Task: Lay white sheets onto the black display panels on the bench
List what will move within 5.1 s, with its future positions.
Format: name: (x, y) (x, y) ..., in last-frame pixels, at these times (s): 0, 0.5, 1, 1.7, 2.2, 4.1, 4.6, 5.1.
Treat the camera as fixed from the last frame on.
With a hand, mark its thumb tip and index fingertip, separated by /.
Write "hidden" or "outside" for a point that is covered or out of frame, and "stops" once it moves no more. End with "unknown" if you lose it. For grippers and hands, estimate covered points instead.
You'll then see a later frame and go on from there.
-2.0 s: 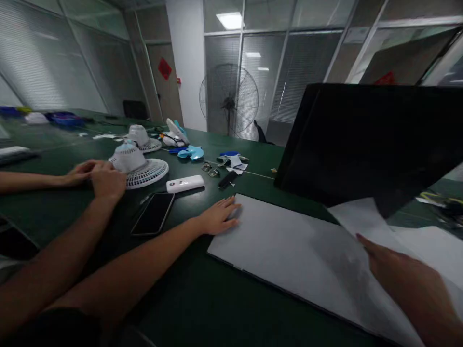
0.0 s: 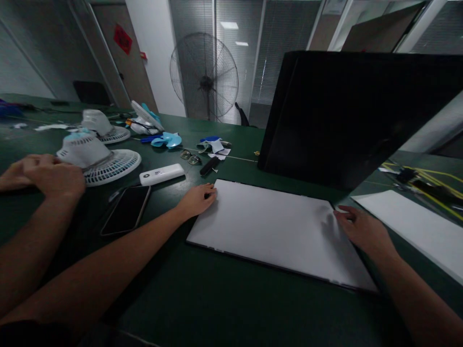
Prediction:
translucent glossy film sheet: (420, 224) (406, 231) (389, 240) (298, 233) (283, 223) (262, 228) stops
opaque white sheet: hidden hidden (414, 219) (414, 219) (414, 219) hidden hidden (347, 223)
left hand: (216, 195)/(219, 193) (216, 196)/(218, 187) (217, 198)/(221, 190) (220, 203)/(223, 192) (210, 201)/(211, 170) (212, 198)/(219, 198) stops

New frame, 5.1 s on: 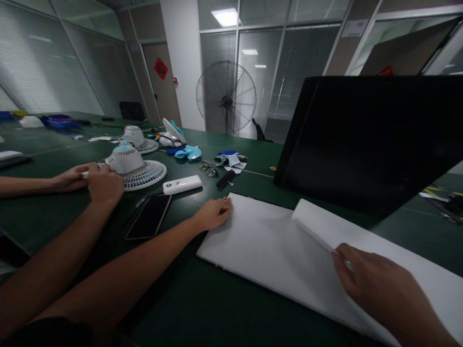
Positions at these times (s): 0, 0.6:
opaque white sheet: (383, 260) (312, 260)
right hand: (336, 257)/(337, 261) (288, 296)/(265, 280)

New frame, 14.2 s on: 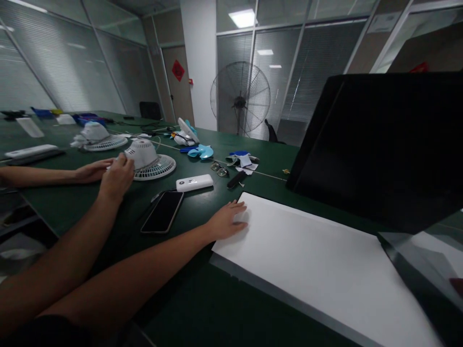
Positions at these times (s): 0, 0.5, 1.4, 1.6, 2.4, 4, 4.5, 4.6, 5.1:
translucent white film sheet: hidden hidden (352, 261) (341, 264) (328, 262) (307, 256) stops
translucent glossy film sheet: hidden hidden hidden (444, 269) (444, 269) hidden hidden outside (437, 291)
left hand: (246, 224)/(250, 209) (246, 225)/(251, 211) (250, 226)/(251, 214) (250, 236)/(252, 215) (243, 227)/(251, 212) (246, 228)/(253, 214) stops

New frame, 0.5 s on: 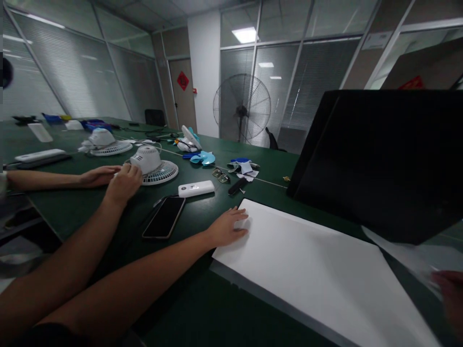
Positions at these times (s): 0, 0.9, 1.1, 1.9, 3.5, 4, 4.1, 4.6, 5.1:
translucent white film sheet: hidden (353, 270) (342, 273) (330, 270) (308, 264) (308, 264) (308, 264) (308, 264) hidden
translucent glossy film sheet: hidden hidden (442, 278) (442, 278) hidden hidden outside (439, 302) (333, 273)
left hand: (247, 231)/(252, 217) (251, 232)/(252, 220) (252, 243)/(253, 221) (245, 233)/(252, 219) (247, 234)/(254, 221) (245, 236)/(252, 220) (245, 236)/(251, 220) (246, 237)/(252, 220) (251, 235)/(250, 217)

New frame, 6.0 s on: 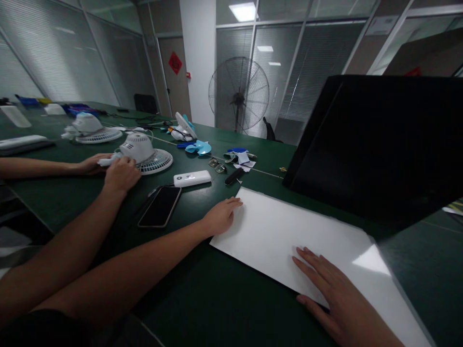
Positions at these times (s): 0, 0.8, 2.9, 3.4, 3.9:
translucent glossy film sheet: (304, 246) (303, 247) (313, 241) (316, 243) (318, 246)
opaque white sheet: (304, 246) (304, 246) (313, 241) (316, 243) (319, 246)
left hand: (231, 212)/(244, 204) (229, 210)/(242, 204) (232, 214)/(246, 204) (234, 218)/(248, 208) (227, 233)/(250, 221)

